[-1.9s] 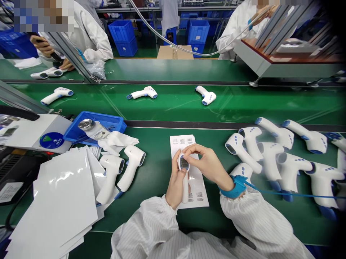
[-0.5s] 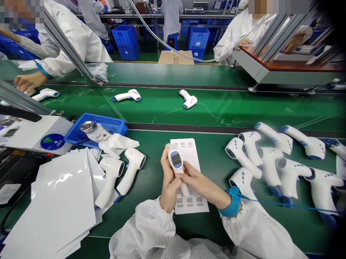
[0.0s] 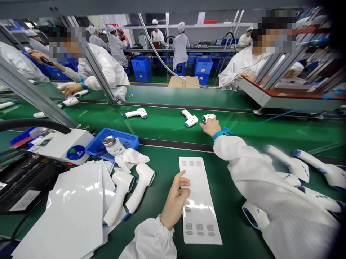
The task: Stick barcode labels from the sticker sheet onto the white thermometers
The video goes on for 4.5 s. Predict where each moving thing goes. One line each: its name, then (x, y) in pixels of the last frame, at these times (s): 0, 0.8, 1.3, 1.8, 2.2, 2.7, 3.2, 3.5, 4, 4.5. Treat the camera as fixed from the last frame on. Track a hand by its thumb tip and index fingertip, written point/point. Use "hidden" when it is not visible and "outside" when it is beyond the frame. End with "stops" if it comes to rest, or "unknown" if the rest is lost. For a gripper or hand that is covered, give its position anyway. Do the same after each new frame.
white infrared thermometer: (209, 118) (199, 125) stops
white infrared thermometer: (190, 119) (177, 183) (179, 188) (181, 188) (196, 203) (198, 203) (199, 203) (200, 205) stops
left hand: (188, 187)/(186, 171) (171, 174)/(174, 157) (185, 181)/(173, 165) (187, 182)/(177, 164) (202, 196)/(189, 174) (202, 198)/(190, 174) (202, 199)/(190, 174) (200, 201)/(189, 175) (194, 197)/(187, 175) (195, 197)/(187, 176)
right hand: (201, 125)/(205, 120) (185, 170)/(179, 160) (192, 200)/(187, 202) (190, 228)/(193, 232) (197, 186)/(198, 189) (196, 185)/(197, 187) stops

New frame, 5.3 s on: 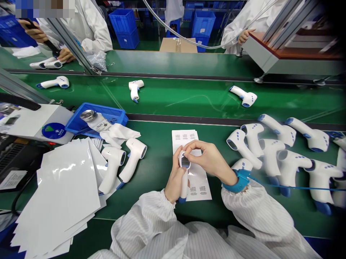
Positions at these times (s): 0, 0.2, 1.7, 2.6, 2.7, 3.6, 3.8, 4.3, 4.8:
white infrared thermometer: (184, 172) (184, 172) (186, 173) (173, 159) (167, 155) (152, 87) stops
white infrared thermometer: (245, 96) (245, 96) (245, 96) (245, 96) (245, 96) (183, 140) (175, 146) (163, 158) (170, 161)
white sticker sheet with labels: (191, 166) (191, 166) (191, 166) (191, 166) (191, 166) (191, 166) (191, 166) (187, 155) (187, 153)
left hand: (186, 165)/(179, 148) (186, 158)/(183, 148) (190, 164)/(183, 144) (185, 165)/(170, 135) (181, 158)/(163, 131) (160, 148)/(162, 141) (167, 144)/(176, 138) (173, 155)/(160, 135) (179, 156)/(169, 140)
right hand: (187, 153)/(187, 156) (187, 154)/(186, 156) (185, 157)/(187, 150) (186, 154)/(184, 149) (177, 166)/(175, 160) unknown

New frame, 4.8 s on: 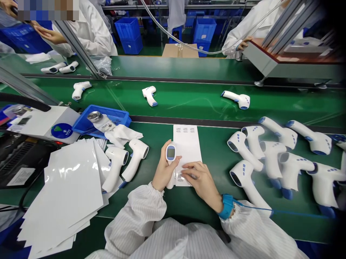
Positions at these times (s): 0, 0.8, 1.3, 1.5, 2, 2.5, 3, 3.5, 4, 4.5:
white infrared thermometer: (171, 161) (172, 159) (185, 167) (184, 166) (185, 165) (184, 164) (183, 164) (185, 147) (189, 110) (199, 84)
white infrared thermometer: (238, 99) (238, 99) (238, 99) (238, 99) (238, 99) (238, 99) (238, 99) (238, 99) (238, 99) (170, 89)
left hand: (180, 156)/(171, 141) (184, 158)/(174, 141) (193, 168)/(182, 149) (192, 168)/(182, 148) (191, 169)/(181, 148) (185, 166)/(178, 150) (186, 166)/(178, 150) (192, 175)/(181, 147) (180, 157)/(173, 138) (168, 150)/(171, 144)
right hand: (183, 173)/(180, 174) (189, 200)/(191, 203) (188, 159)/(189, 161) (187, 157)/(188, 159) (187, 156)/(187, 157) (187, 155)/(186, 157) (186, 154)/(186, 155) (185, 153)/(184, 152) (194, 127)/(196, 120) (171, 98)/(173, 96)

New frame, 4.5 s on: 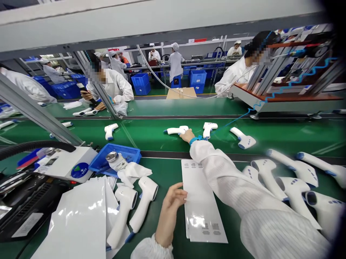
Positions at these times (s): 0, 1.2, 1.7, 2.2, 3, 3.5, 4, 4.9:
white infrared thermometer: (178, 130) (200, 217) (201, 220) (201, 221) (204, 225) (201, 226) (193, 225) (184, 221)
left hand: (180, 191)/(182, 183) (202, 207)/(188, 186) (207, 211)/(193, 187) (206, 217)/(191, 186) (207, 219)/(192, 187) (199, 214)/(190, 188) (189, 200)/(188, 191) (193, 204)/(184, 183)
right hand: (178, 135)/(180, 132) (206, 220)/(205, 224) (206, 213)/(206, 217) (199, 199)/(201, 203) (199, 198)/(200, 202) (199, 199)/(200, 203) (199, 199)/(197, 195) (192, 203)/(195, 189)

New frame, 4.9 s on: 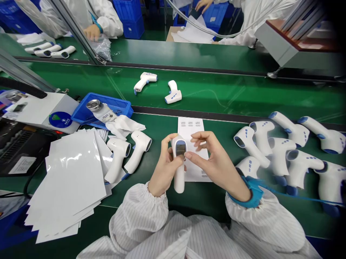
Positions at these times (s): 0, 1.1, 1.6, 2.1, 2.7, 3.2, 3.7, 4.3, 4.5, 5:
white infrared thermometer: (179, 161) (178, 89) (55, 78) stops
white infrared thermometer: (174, 94) (174, 94) (143, 85) (158, 133) (181, 166) (191, 163) (188, 158) (153, 168) (113, 176) (56, 196)
white sticker sheet with labels: (194, 149) (194, 149) (194, 149) (194, 149) (189, 147) (188, 154) stops
left hand: (185, 154)/(178, 136) (187, 163)/(171, 130) (180, 161)/(179, 148) (176, 147)/(164, 123) (184, 153)/(171, 137) (191, 158)/(181, 141) (192, 157)/(182, 139) (182, 161)/(163, 136) (157, 159)/(139, 139) (114, 164)/(98, 154)
right hand: (184, 152)/(189, 141) (193, 111)/(199, 113) (145, 98)/(142, 91) (176, 125)/(171, 129) (193, 153)/(195, 142) (198, 162)/(195, 162) (200, 178)/(200, 182) (181, 157)/(183, 158) (153, 157)/(157, 156) (121, 118)/(129, 122)

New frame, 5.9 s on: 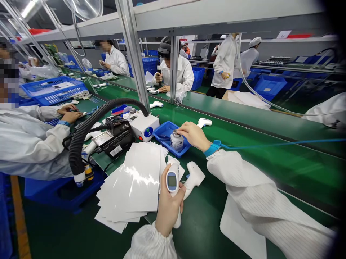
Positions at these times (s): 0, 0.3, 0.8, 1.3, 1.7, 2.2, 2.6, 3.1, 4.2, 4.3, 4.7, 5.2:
white infrared thermometer: (174, 189) (181, 185) (200, 184) (208, 188) (210, 186) (228, 190) (237, 206) (256, 211) (251, 194) (255, 194) stops
white wiping cloth: (177, 134) (197, 172) (208, 170) (217, 177) (231, 160) (213, 155) stops
left hand: (186, 182)/(169, 165) (193, 181)/(177, 159) (211, 188)/(191, 158) (220, 195)/(203, 162) (222, 193)/(205, 161) (244, 192)/(222, 160) (260, 209)/(234, 175) (273, 215)/(249, 185) (266, 207)/(250, 174) (261, 206)/(253, 173) (254, 204)/(254, 171) (251, 203)/(252, 170)
right hand: (178, 130)/(177, 133) (197, 164)/(190, 164) (217, 183)/(209, 181) (222, 187)/(213, 185) (232, 161)/(224, 159) (247, 191)/(233, 192) (276, 214)/(268, 216) (265, 203)/(261, 205) (270, 200)/(268, 184) (267, 200)/(265, 178) (261, 198)/(256, 174) (259, 197)/(255, 174)

